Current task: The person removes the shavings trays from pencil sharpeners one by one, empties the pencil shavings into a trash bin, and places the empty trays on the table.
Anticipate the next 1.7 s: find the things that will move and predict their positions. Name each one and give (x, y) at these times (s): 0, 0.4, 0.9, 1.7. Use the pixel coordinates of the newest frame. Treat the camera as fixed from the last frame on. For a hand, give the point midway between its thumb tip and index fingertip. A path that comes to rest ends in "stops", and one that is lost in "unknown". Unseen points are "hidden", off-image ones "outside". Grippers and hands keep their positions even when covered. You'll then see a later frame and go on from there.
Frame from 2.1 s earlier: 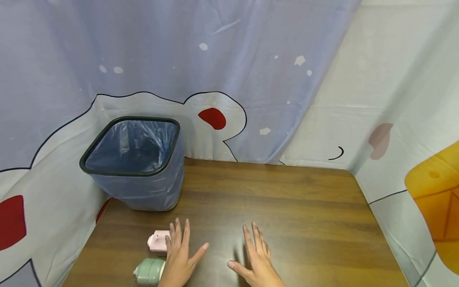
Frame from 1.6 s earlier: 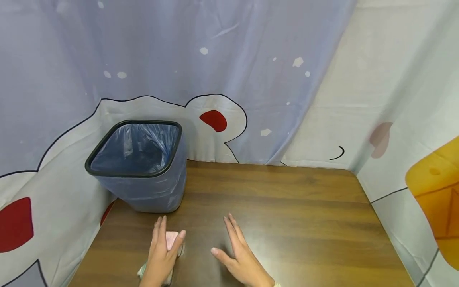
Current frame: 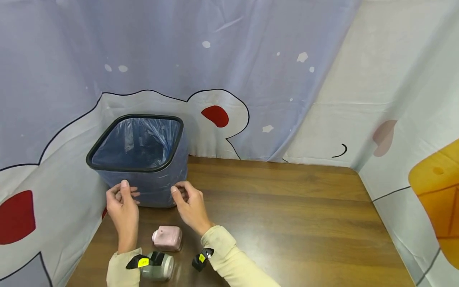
left hand: (126, 182) (121, 178) (119, 172) (111, 169)
right hand: (172, 188) (167, 182) (162, 174) (162, 165)

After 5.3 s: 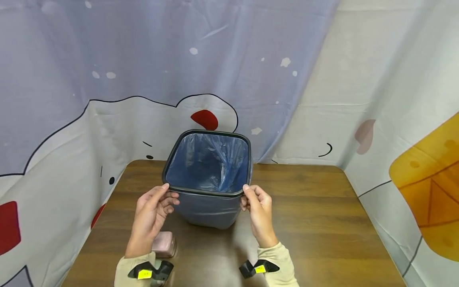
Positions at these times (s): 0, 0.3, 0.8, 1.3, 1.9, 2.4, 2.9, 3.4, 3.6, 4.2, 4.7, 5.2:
blue trash bin with plastic liner: (208, 179) (216, 180) (230, 180) stops
left hand: (168, 187) (177, 188) (194, 190) (192, 189) (192, 190) (193, 191) (193, 193) (184, 201) (180, 206) (183, 213) (174, 216) (158, 223)
right hand: (242, 190) (251, 190) (268, 189) (266, 189) (266, 189) (267, 189) (268, 190) (273, 196) (268, 201) (254, 213) (235, 221) (217, 229)

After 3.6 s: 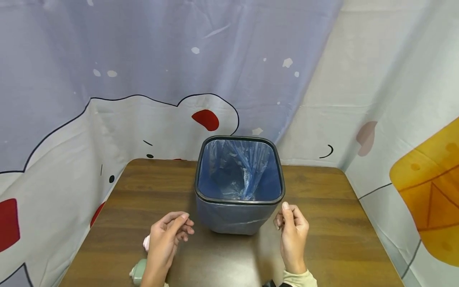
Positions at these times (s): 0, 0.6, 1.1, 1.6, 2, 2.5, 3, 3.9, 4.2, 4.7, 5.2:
left hand: (188, 214) (190, 220) (180, 223) (163, 230) (154, 242) (154, 249) (157, 250) (156, 259) stops
right hand: (280, 208) (265, 221) (244, 229) (225, 237) (213, 242) (193, 250) (172, 266) (162, 269) stops

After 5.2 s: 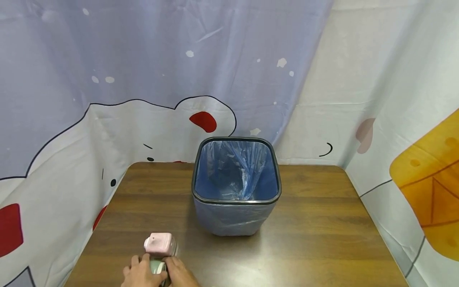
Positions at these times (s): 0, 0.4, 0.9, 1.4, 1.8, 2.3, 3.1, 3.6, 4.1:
right hand: (163, 271) (163, 270) (164, 269) (164, 268) (164, 271) (167, 271) (171, 271) (174, 271) (179, 269)

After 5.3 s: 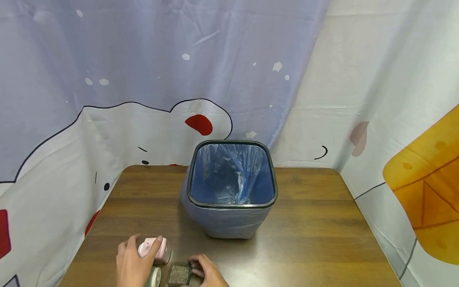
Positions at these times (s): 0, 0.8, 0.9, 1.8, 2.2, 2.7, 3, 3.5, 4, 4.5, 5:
clear tray of pencil shavings: (180, 274) (192, 267) (194, 266) (208, 264) (213, 263) (221, 261) (226, 260) (236, 259) (245, 256) (246, 256) (248, 253)
left hand: (149, 234) (174, 203) (176, 199) (187, 188) stops
right hand: (186, 270) (197, 260) (199, 259) (214, 257) (218, 257) (226, 257) (232, 256) (241, 255) (250, 253) (251, 254) (254, 251)

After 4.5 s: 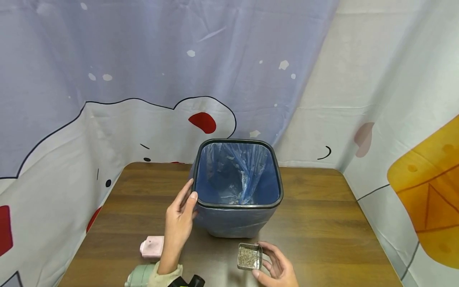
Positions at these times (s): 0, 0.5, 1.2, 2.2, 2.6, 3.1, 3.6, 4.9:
clear tray of pencil shavings: (250, 257) (252, 254) (255, 250) (261, 252) (260, 250) (259, 238) (257, 221) (256, 184)
right hand: (255, 254) (258, 252) (262, 250) (268, 249) (268, 247) (266, 237) (265, 219) (262, 184)

